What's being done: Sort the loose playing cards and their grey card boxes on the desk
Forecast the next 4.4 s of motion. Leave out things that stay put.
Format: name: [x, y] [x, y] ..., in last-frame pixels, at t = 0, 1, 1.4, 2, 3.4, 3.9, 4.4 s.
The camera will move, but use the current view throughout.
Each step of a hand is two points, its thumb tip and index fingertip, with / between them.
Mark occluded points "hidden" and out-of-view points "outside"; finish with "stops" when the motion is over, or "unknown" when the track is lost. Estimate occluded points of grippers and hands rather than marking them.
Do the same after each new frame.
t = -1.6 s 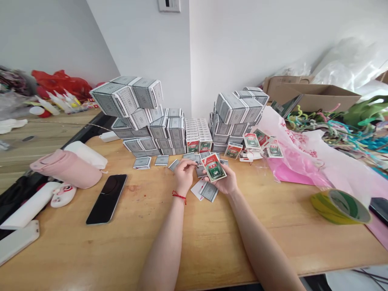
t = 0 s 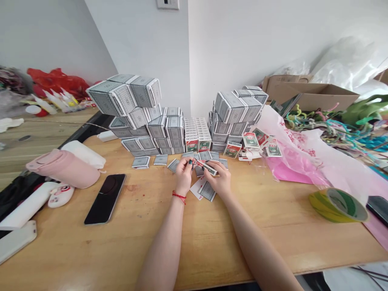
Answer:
red and green playing card box: [206, 167] [214, 167] [215, 167] [214, 167] [211, 168] stops
left hand: [194, 163]/[194, 161] [204, 168]/[203, 164] [203, 168]/[205, 164] [205, 169]/[207, 166] unknown
right hand: [206, 170]/[205, 164] [217, 161]/[216, 167] [219, 159]/[219, 166] [217, 161]/[218, 168] [212, 168]/[215, 155] stops

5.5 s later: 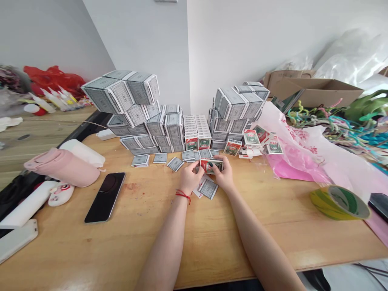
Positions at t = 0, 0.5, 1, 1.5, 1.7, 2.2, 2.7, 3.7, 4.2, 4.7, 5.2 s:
left hand: [201, 168]/[204, 163] [200, 168]/[203, 165] [201, 167]/[201, 160] [198, 165]/[200, 161] [197, 164]/[199, 161] [185, 164]/[186, 161] [202, 164]/[200, 164] [203, 169]/[202, 172] [205, 171]/[203, 173] [206, 169]/[202, 171] [206, 165]/[204, 168]
right hand: [212, 166]/[214, 158] [212, 167]/[212, 160] [211, 167]/[210, 162] [208, 169]/[206, 165] [208, 170]/[206, 167] [213, 164]/[215, 162] stops

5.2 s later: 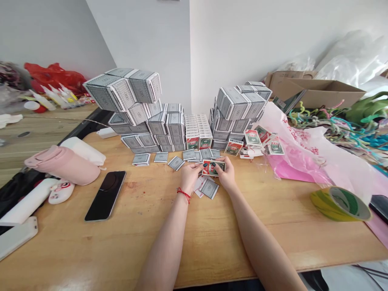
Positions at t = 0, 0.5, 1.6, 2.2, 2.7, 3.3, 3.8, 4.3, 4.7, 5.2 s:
red and green playing card box: [213, 168] [213, 169] [209, 161] [211, 166] [217, 169] [220, 169] [220, 170] [220, 169] [222, 166] [212, 160]
left hand: [207, 165]/[205, 167] [207, 165]/[205, 169] [199, 160]/[200, 162] [205, 166]/[201, 172] [213, 171]/[210, 179] [217, 173]/[211, 184] [217, 173]/[211, 184] [215, 172]/[209, 181] [212, 168]/[211, 173] [203, 161]/[203, 156]
right hand: [214, 164]/[217, 163] [214, 165]/[217, 165] [215, 165]/[215, 152] [217, 164]/[217, 152] [223, 158]/[223, 160] [226, 157]/[226, 160] [226, 157]/[226, 160] [226, 157]/[226, 160] [228, 156]/[228, 159] [221, 159]/[224, 158]

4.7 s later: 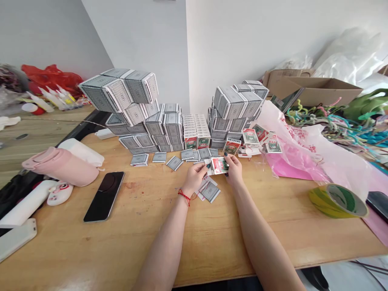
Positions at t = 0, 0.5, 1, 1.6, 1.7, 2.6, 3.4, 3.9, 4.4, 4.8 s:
red and green playing card box: [220, 165] [210, 159] [207, 162] [207, 164] [206, 164] [208, 168] [200, 158] [198, 158] stops
left hand: [209, 167]/[209, 172] [201, 161]/[201, 156] [205, 163]/[203, 157] [200, 160]/[202, 162] [201, 160]/[203, 158] [203, 162]/[204, 163] [199, 161]/[198, 154] [197, 159]/[195, 153] [195, 158]/[192, 150] [192, 158]/[191, 150]
right hand: [225, 155]/[226, 158] [219, 158]/[222, 157] [209, 166]/[208, 157] [209, 167]/[210, 160] [208, 167]/[210, 161] [208, 168]/[212, 158] [204, 168]/[205, 160] [206, 169]/[203, 162] [210, 166]/[206, 157] [209, 164]/[208, 164]

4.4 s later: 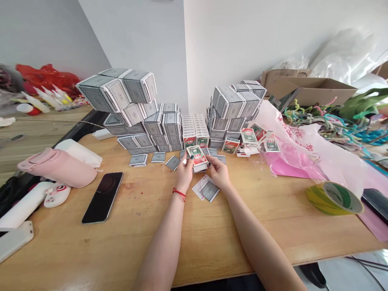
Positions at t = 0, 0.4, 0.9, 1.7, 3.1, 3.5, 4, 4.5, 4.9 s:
red and green playing card box: [196, 155] [196, 155] [195, 153] [197, 157] [194, 160] [170, 157] [182, 157] [195, 155] [199, 156]
playing cards with pink printed top card: hidden hidden hidden hidden [208, 165] [205, 159] [201, 168] [221, 164] [221, 164]
left hand: [195, 158]/[191, 150] [191, 157]/[190, 150] [195, 159]/[193, 152] [195, 159]/[194, 154] [182, 157]/[180, 153] [157, 158]/[156, 154] [171, 159]/[168, 153] [194, 162]/[191, 159] [200, 165]/[197, 167]
right hand: [209, 166]/[205, 157] [208, 164]/[207, 163] [210, 160]/[207, 159] [208, 161]/[206, 158] [207, 164]/[207, 158] [214, 159]/[214, 154] [206, 166]/[203, 161] [202, 165]/[201, 160] [206, 165]/[202, 158]

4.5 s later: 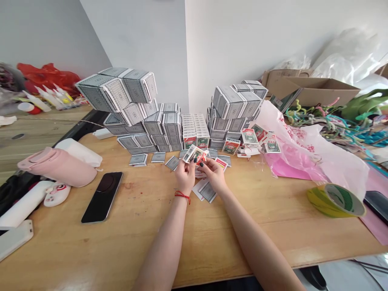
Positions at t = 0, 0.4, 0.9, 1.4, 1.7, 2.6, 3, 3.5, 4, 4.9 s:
red and green playing card box: [195, 155] [199, 156] [199, 157] [181, 153] [173, 153] [198, 155] [201, 156] [197, 163] [197, 166] [197, 172]
playing cards with joker on top: hidden hidden hidden [202, 160] [197, 163] [198, 174] stops
left hand: [194, 162]/[191, 159] [200, 165]/[197, 167] [199, 164]/[198, 168] [180, 159]/[185, 155] [175, 157]/[172, 153] [201, 162]/[199, 164] [198, 160]/[200, 161] [179, 157]/[188, 153] [190, 160]/[198, 156] [196, 164]/[199, 159]
right hand: [202, 165]/[201, 160] [206, 166]/[202, 159] [204, 163]/[210, 161] [205, 162]/[206, 164] [203, 164]/[205, 156] [203, 167]/[201, 162] [207, 163]/[205, 161] [202, 167]/[203, 166] [201, 169]/[200, 165] [204, 177]/[201, 173]

